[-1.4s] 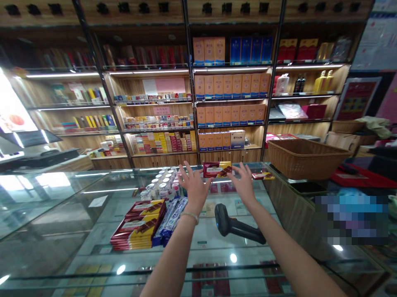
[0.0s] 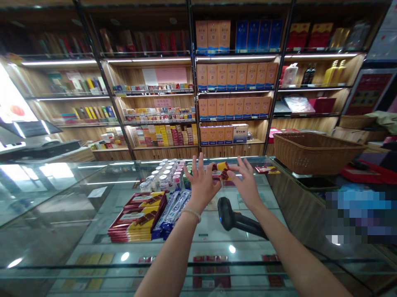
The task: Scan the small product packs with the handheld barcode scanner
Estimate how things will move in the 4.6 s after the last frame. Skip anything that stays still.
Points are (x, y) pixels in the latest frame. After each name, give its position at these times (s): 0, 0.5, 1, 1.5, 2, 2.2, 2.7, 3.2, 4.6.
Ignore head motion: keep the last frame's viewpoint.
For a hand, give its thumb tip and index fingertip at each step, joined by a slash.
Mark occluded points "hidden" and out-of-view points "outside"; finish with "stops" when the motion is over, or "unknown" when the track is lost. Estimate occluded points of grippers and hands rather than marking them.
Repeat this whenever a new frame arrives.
red and yellow chocolate pack: (218, 171) (216, 173) (222, 178) (224, 171) (222, 175) (221, 175) (217, 175) stops
black handheld barcode scanner: (238, 220) (238, 220) (238, 220) (238, 220) (238, 220) (238, 220) (238, 220) (238, 220) (239, 197)
left hand: (219, 180)/(213, 166) (219, 181)/(212, 165) (228, 188)/(220, 168) (222, 183)/(204, 154) (219, 188)/(216, 163) (219, 188)/(216, 166) (215, 185)/(212, 169) (213, 185)/(211, 168) (210, 184)/(209, 168)
right hand: (229, 169)/(227, 171) (235, 171)/(229, 164) (228, 185)/(227, 166) (232, 181)/(235, 166) (234, 182)/(235, 168) (234, 183)/(233, 168) (229, 188)/(230, 165) (231, 236)/(234, 200) (240, 207)/(240, 196)

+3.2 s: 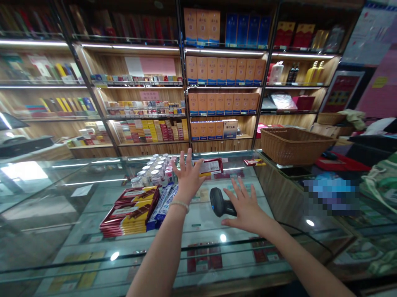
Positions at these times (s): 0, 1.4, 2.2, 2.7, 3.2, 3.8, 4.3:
black handheld barcode scanner: (226, 205) (229, 186) (228, 166) (227, 178) (226, 186) (224, 196) (229, 200)
right hand: (222, 223)/(224, 191) (230, 196)/(230, 186) (227, 175)/(229, 165) (228, 186)/(226, 175) (227, 196)/(226, 185) (225, 209)/(225, 196) (223, 195)/(226, 187)

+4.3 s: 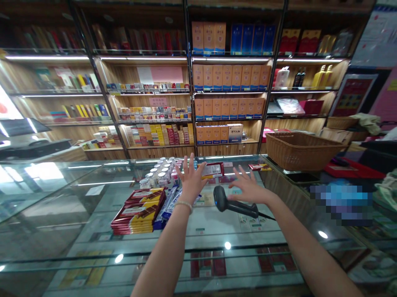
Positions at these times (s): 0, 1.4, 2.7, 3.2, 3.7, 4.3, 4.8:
red and yellow chocolate pack: (210, 170) (216, 171) (215, 170) (224, 176) (221, 172) (223, 170) (220, 167)
left hand: (207, 180)/(205, 164) (211, 182)/(210, 163) (215, 178)/(212, 161) (221, 184)/(221, 165) (221, 183)/(215, 163) (214, 182)/(211, 161) (211, 177)/(207, 161)
right hand: (227, 198)/(230, 191) (228, 179)/(228, 164) (228, 176)/(230, 155) (224, 182)/(222, 164) (226, 179)/(228, 165) (230, 177)/(231, 164) (229, 172)/(236, 157)

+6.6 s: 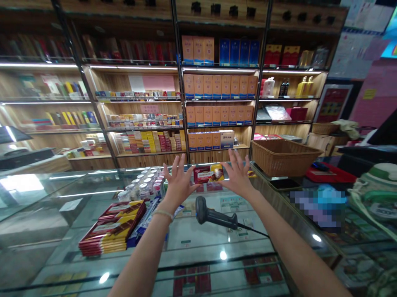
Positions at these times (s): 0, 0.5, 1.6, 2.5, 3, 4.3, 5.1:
red and yellow chocolate pack: (208, 174) (237, 172) (250, 173) (245, 168) (245, 169) (244, 170) (244, 174)
left hand: (199, 184)/(195, 168) (226, 181)/(223, 167) (243, 181)/(240, 172) (240, 174)/(238, 167) (240, 175)/(237, 168) (238, 179)/(239, 171) (234, 174)/(233, 163)
right hand: (218, 178)/(221, 164) (246, 178)/(248, 163) (258, 179)/(258, 168) (254, 173)/(250, 163) (254, 174)/(250, 164) (253, 177)/(249, 168) (244, 173)/(243, 164)

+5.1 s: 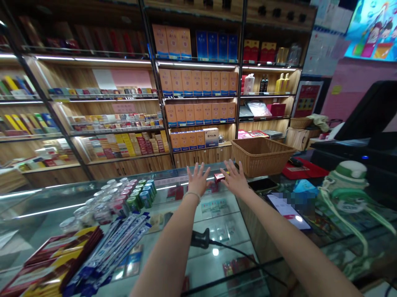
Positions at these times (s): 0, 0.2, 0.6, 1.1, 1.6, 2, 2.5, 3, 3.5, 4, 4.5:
red and yellow chocolate pack: (67, 240) (67, 240) (67, 240) (67, 240) (67, 240) (67, 240) (67, 240) (67, 240) (67, 240) (67, 240) (64, 257)
left hand: (211, 181)/(210, 169) (204, 179)/(202, 167) (184, 183)/(182, 168) (156, 193)/(156, 177) (136, 211)/(136, 193) (96, 226)/(100, 206) (56, 240)/(62, 222) (30, 261)/(37, 241) (27, 272)/(35, 261) (39, 273)/(39, 273) (38, 273)/(38, 273)
right hand: (221, 180)/(220, 169) (213, 179)/(212, 168) (196, 181)/(197, 169) (175, 191)/(176, 178) (159, 205)/(162, 189) (137, 219)/(143, 201) (103, 240)/(114, 219) (78, 263)/(99, 240) (66, 271)/(96, 247) unknown

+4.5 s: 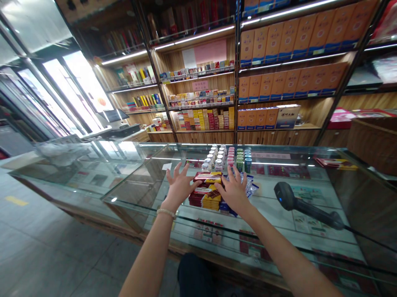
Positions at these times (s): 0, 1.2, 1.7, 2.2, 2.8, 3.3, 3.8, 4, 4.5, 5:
red and yellow chocolate pack: (208, 177) (240, 153) (272, 148) (284, 144) (283, 147) (286, 151) (289, 155) (287, 157) (278, 155) (274, 157)
left hand: (200, 181)/(196, 181) (227, 160)/(221, 159) (257, 156)/(250, 155) (268, 151)/(262, 151) (270, 154)/(264, 152) (271, 157)/(265, 155) (278, 164)/(272, 143) (282, 167)/(279, 146) (273, 163)/(270, 147) (271, 162)/(269, 147)
right hand: (216, 182)/(220, 179) (257, 162)/(256, 155) (293, 158)/(290, 150) (305, 153)/(301, 146) (300, 156)/(299, 150) (299, 154)/(296, 155) (304, 153)/(300, 155) (300, 155)/(296, 157) (300, 156)/(289, 156) (303, 161)/(282, 160)

